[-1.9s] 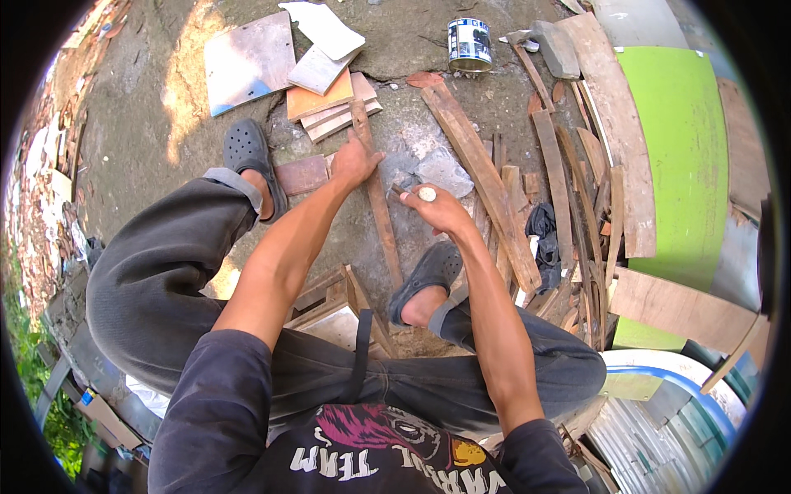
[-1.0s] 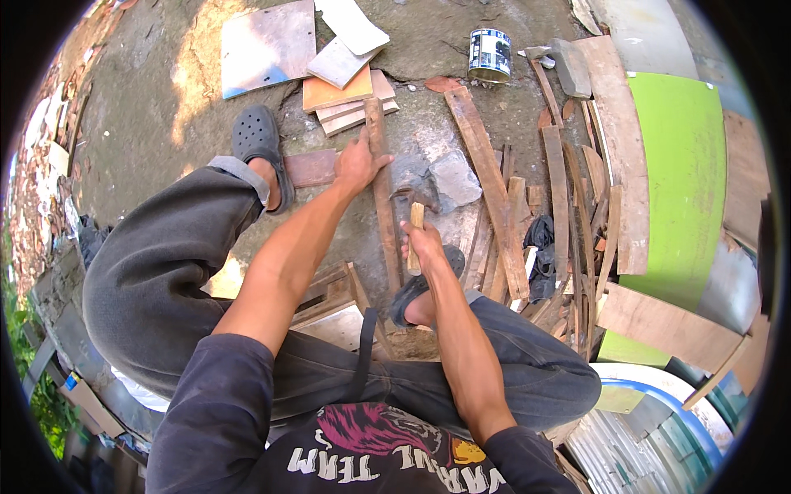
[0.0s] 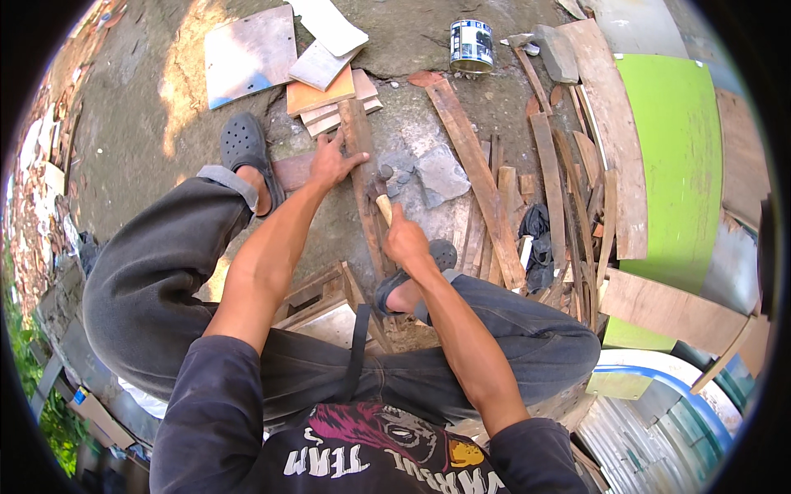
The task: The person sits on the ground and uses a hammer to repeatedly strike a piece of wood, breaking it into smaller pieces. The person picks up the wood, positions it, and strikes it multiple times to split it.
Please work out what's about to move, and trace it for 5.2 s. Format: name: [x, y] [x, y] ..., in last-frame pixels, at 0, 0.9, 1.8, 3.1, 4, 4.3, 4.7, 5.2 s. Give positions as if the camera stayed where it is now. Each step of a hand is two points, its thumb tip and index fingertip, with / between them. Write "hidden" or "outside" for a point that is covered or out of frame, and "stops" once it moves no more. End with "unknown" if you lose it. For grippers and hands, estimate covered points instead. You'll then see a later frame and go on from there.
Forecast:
claw hammer with wooden handle: [384, 206] [391, 198] [377, 204] [394, 165] [379, 198] [379, 193] [368, 181] [423, 169]
left hand: [368, 158]/[340, 129] [365, 153]/[344, 127] [362, 152]/[341, 128] [343, 133]/[336, 133] [361, 152]/[348, 151] [360, 148]/[348, 152] [346, 137]/[340, 151] [354, 138]/[349, 149]
right hand: [392, 232]/[397, 213] [382, 211]/[389, 213] [385, 225]/[391, 212] [419, 185]/[423, 191] [385, 225]/[395, 210] [400, 225]/[396, 231] [394, 196]/[395, 207] [430, 192]/[428, 188]

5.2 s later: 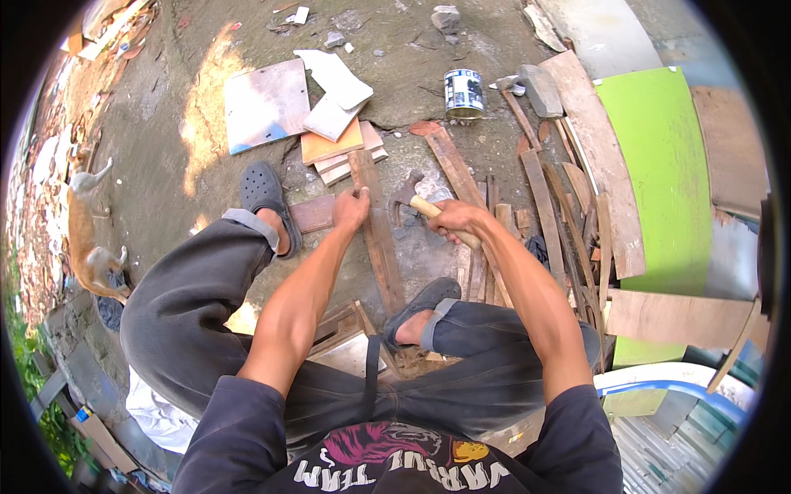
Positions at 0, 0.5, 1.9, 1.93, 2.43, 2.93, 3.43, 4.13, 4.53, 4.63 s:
claw hammer with wooden handle: [428, 210] [553, 290] [488, 328] [484, 322] [478, 329] [464, 322] [469, 314] [415, 279] [397, 283] [399, 283]
long brown wooden plank: [376, 230] [416, 307] [416, 307] [416, 307] [390, 264] [394, 223] [398, 230] [375, 228] [373, 221] [373, 221]
left hand: [365, 184]/[360, 195] [536, 228]/[530, 237] [411, 157]/[382, 143] [402, 165]/[373, 152] [386, 249]/[367, 248] [388, 200]/[348, 189] [395, 209]/[373, 206] [380, 235]/[359, 229] stops
right hand: [435, 231]/[433, 228] [537, 313]/[539, 301] [476, 338]/[477, 339] [476, 337]/[477, 338] [469, 336]/[469, 337] [459, 335]/[463, 334] [466, 331]/[471, 326] [417, 300]/[426, 289] [404, 305]/[412, 295] [406, 306]/[412, 296]

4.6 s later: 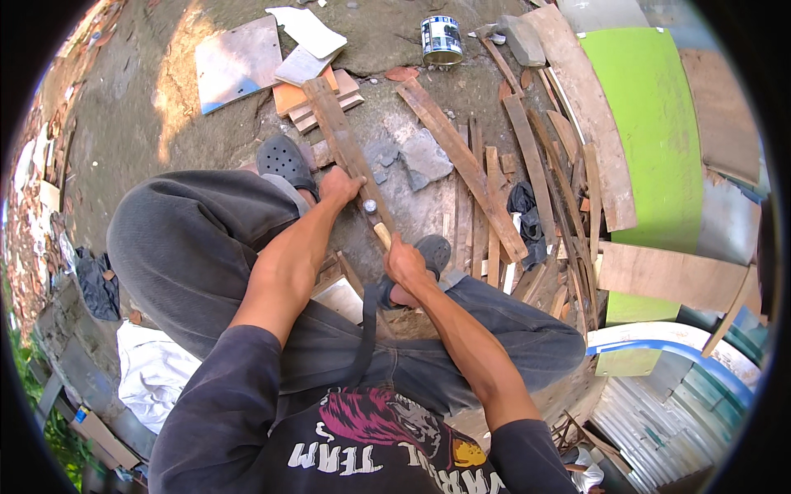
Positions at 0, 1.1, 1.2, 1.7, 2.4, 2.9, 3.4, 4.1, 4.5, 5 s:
claw hammer with wooden handle: [382, 231] [385, 222] [382, 221] [402, 167] [495, 232] [487, 228] [489, 274] [489, 273] [490, 274] [505, 261]
long brown wooden plank: [351, 167] [353, 164] [349, 165] [354, 172] [359, 176] [359, 176] [354, 182] [364, 181] [386, 159] [404, 160]
left hand: [364, 180]/[340, 178] [368, 166]/[346, 180] [368, 164]/[347, 178] [341, 145]/[349, 161] [455, 191]/[444, 199] [354, 139]/[348, 144] [370, 213]/[355, 214] [379, 215]/[368, 200] [387, 168]/[374, 153] [394, 157]/[387, 146]
right hand: [391, 254]/[397, 244] [399, 246]/[404, 250] [398, 241]/[402, 245] [412, 191]/[414, 189] [483, 257]/[486, 252] [477, 247]/[476, 246] [483, 294]/[486, 291] [481, 294]/[490, 288] [486, 295]/[493, 289] [490, 276]/[494, 279]

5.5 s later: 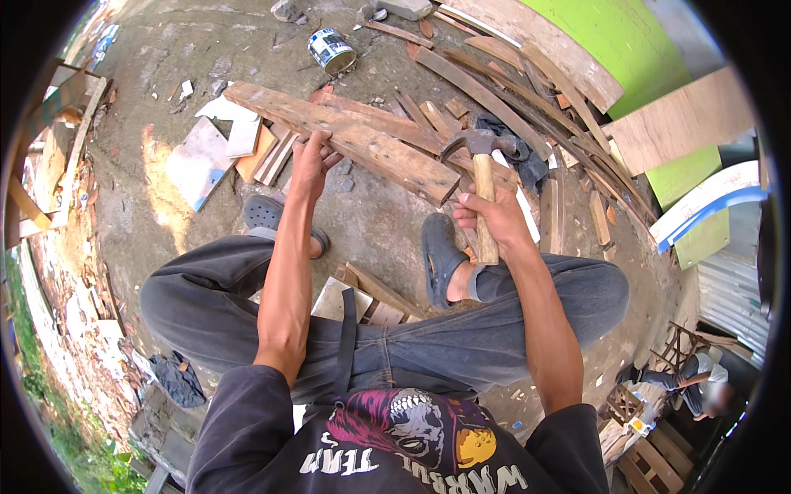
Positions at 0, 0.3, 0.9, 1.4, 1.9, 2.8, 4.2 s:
claw hammer with wooden handle: [483, 183] [483, 172] [472, 141] [444, 124] [418, 141] [437, 115] [362, 102]
long brown wooden plank: [344, 137] [336, 150] [306, 151] [306, 164] [310, 167] [290, 145] [290, 181]
left hand: [327, 134]/[330, 128] [311, 135]/[314, 129] [279, 133]/[258, 162] [272, 148]/[274, 167] [292, 147]/[272, 168] [291, 166]/[298, 122] [296, 188]/[281, 181]
right hand: [463, 193]/[466, 191] [462, 182]/[465, 178] [449, 140]/[449, 143] [415, 142]/[414, 124] [392, 155]/[396, 146] [420, 114]/[418, 115] [342, 104]/[345, 113]

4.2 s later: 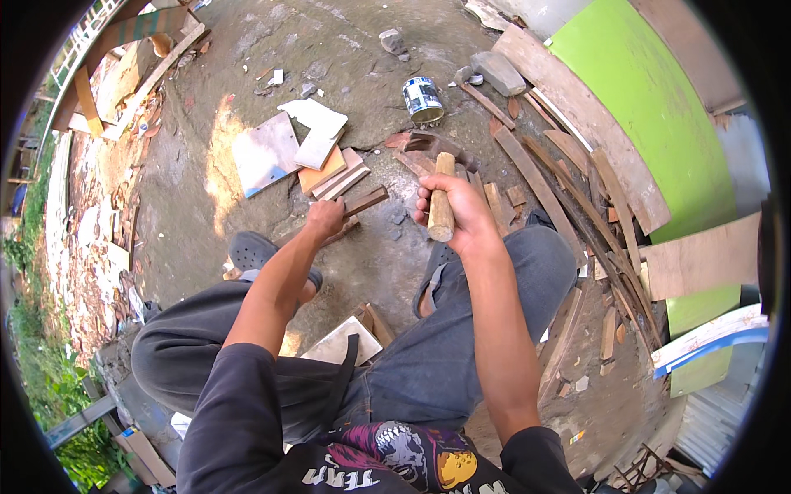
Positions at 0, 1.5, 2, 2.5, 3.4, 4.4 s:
claw hammer with wooden handle: [442, 183] [456, 196] [460, 195] [427, 208] [423, 213] [493, 186]
long brown wooden plank: [346, 211] [328, 241] [326, 240] [324, 240] [327, 237] [351, 238]
left hand: [348, 219]/[337, 206] [362, 226]/[358, 213] [362, 228]/[361, 210] [362, 228]/[362, 209] [366, 228]/[358, 205] [352, 226]/[341, 234]
right hand: [425, 178]/[425, 186] [444, 193]/[445, 204] [443, 192]/[444, 200] [423, 204]/[426, 212] [411, 211]/[414, 219] [481, 189]/[495, 203]

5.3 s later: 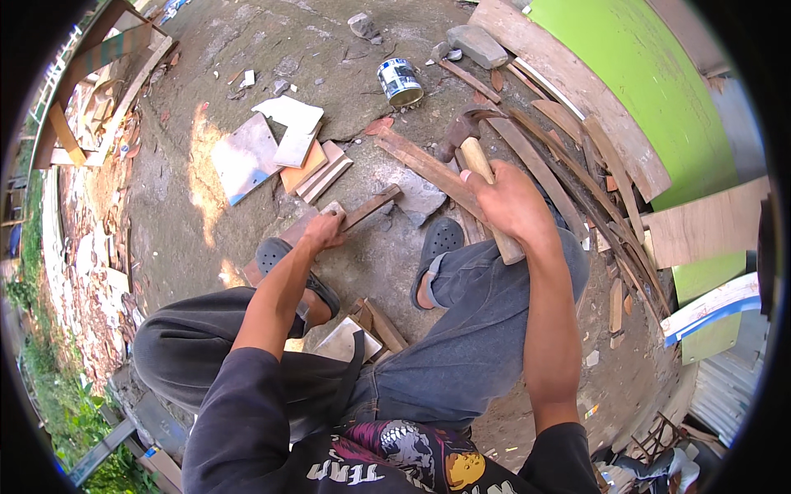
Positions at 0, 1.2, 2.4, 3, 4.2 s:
claw hammer with wooden handle: [481, 170] [378, 224] [344, 173] [350, 159] [351, 179]
left hand: [343, 238]/[340, 220] [357, 210]/[355, 205] [355, 164]/[349, 181] [370, 154]/[358, 173] [369, 172]/[368, 176]
right hand: [466, 175]/[487, 188] [381, 223]/[385, 229] [418, 228]/[426, 232] [395, 214]/[400, 216] [352, 161]/[355, 163]

